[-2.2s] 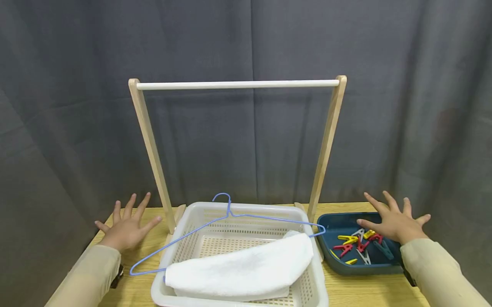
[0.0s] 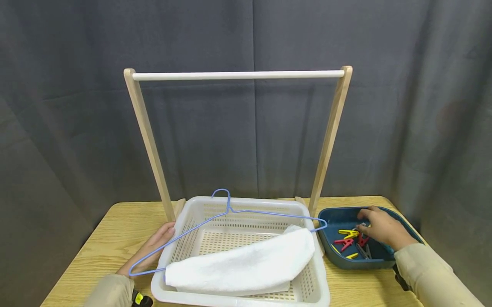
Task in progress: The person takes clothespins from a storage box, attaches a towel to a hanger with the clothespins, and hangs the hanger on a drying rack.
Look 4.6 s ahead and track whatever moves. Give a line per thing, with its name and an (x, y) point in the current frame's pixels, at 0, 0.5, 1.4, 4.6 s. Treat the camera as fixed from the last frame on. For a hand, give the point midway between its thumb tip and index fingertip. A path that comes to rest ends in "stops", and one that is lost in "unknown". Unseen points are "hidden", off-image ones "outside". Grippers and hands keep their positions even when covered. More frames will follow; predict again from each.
right hand: (351, 221) (348, 221) (341, 229) (334, 230)

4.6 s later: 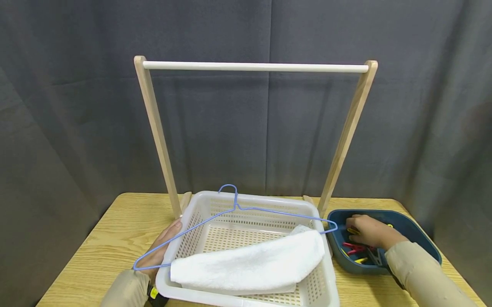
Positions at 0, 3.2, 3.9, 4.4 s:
left hand: (190, 214) (191, 217) (187, 221) (187, 229)
right hand: (342, 232) (348, 210) stops

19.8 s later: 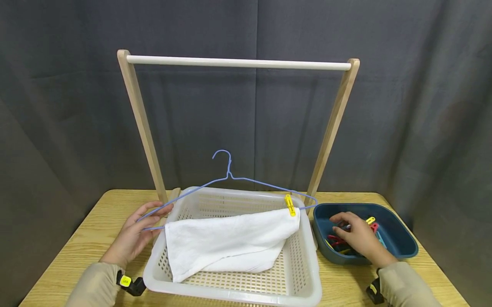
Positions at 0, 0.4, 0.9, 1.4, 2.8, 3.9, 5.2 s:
red clothespin: (337, 240) (337, 239) (338, 238) (338, 239) (337, 238) hidden (337, 227)
right hand: (327, 221) (325, 231) (326, 236) (326, 238) (325, 238) (322, 233) (328, 221)

